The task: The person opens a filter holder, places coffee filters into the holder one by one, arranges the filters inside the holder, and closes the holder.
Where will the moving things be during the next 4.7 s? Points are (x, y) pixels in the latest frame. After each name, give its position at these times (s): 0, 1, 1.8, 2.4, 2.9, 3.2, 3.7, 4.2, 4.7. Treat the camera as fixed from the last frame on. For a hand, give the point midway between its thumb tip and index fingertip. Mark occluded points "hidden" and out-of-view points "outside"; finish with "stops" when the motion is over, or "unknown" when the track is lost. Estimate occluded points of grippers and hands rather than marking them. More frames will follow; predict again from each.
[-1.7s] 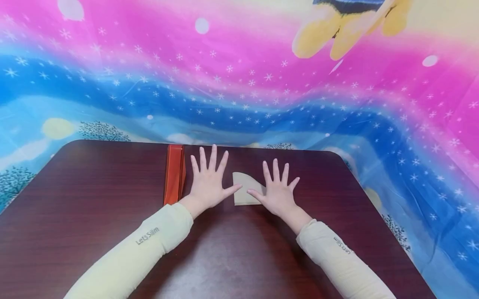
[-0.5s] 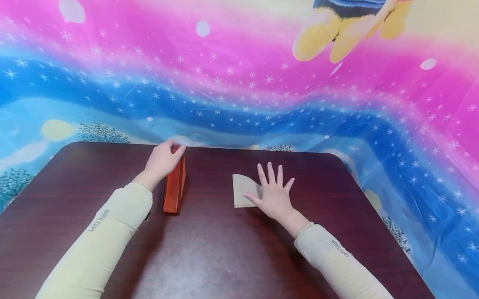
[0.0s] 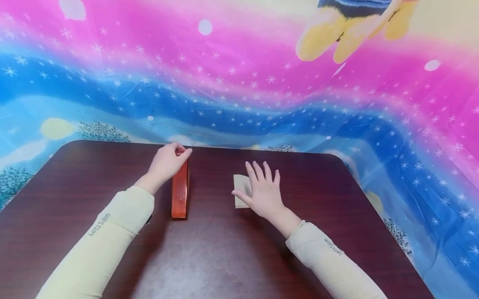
orange filter holder with translucent lid: (180, 187) (199, 199) (202, 200) (202, 201) (200, 204) (201, 204) (200, 203) (198, 200) (195, 198)
left hand: (188, 151) (199, 165) (206, 169) (197, 188) (197, 190) (196, 190) (192, 192) (187, 191) (183, 190)
right hand: (242, 177) (216, 183) (206, 189) (208, 192) (195, 183) (196, 184) (199, 182) (203, 180) (209, 180)

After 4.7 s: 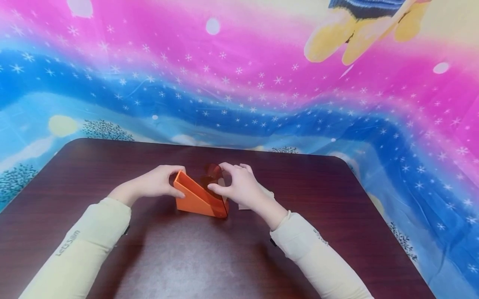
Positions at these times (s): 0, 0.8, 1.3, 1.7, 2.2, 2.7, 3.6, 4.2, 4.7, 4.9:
brown paper coffee filter: (263, 194) (263, 194) (263, 194) (263, 194) (263, 194) (263, 194) (263, 194) (263, 194) (255, 199) (257, 196)
right hand: (214, 181) (225, 181) (231, 178) (237, 179) (241, 180) (245, 180) (254, 186) (265, 195) (268, 192) (269, 191)

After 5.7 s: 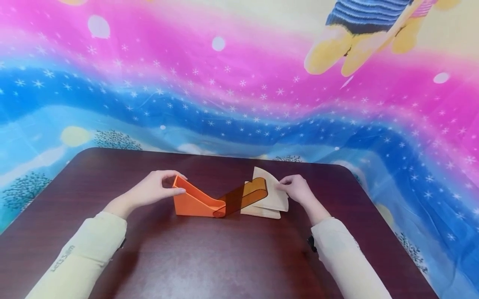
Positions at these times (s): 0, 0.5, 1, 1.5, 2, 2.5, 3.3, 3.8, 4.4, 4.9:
brown paper coffee filter: (268, 191) (272, 179) (273, 172) (273, 165) (263, 158) (251, 158) (231, 171) (224, 176) (218, 178) (216, 182)
right hand: (280, 187) (283, 176) (285, 168) (287, 162) (278, 156) (265, 155) (243, 168) (238, 171) (232, 174) (229, 178)

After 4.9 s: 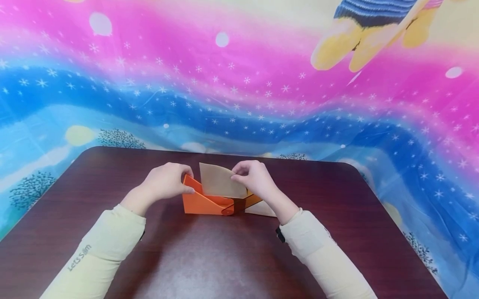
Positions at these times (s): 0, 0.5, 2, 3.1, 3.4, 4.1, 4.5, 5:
brown paper coffee filter: (220, 182) (214, 186) (206, 189) stops
brown paper coffee filter: (258, 207) (258, 207) (258, 207) (258, 207) (258, 207) (264, 195) (268, 192) (275, 185)
right hand: (233, 177) (227, 182) (217, 191) (279, 172) (271, 197) (279, 195) (283, 188) (287, 181)

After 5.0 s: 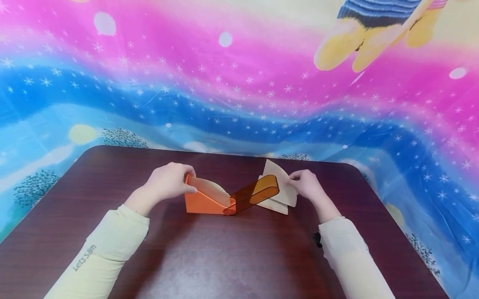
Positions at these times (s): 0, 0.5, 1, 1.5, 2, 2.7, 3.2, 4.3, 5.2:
brown paper coffee filter: (279, 184) (285, 170) (288, 164) (285, 158) (281, 156) (266, 156) (257, 158) (235, 172) (223, 180)
right hand: (289, 182) (300, 169) (302, 160) (302, 157) (298, 155) (285, 154) (274, 157) (248, 170) (236, 179)

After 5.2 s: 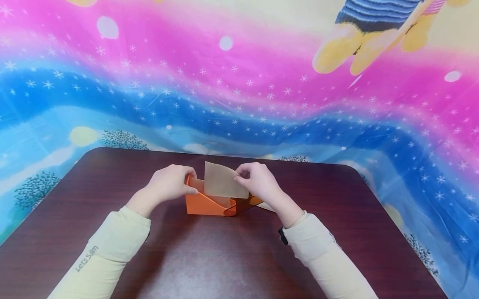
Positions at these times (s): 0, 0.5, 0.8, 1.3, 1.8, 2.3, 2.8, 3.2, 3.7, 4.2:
brown paper coffee filter: (224, 181) (218, 187) (216, 188) (212, 190) stops
right hand: (236, 180) (230, 186) (227, 188) (223, 192) (220, 194) (218, 196) (217, 197) (225, 185) (280, 164) (278, 195)

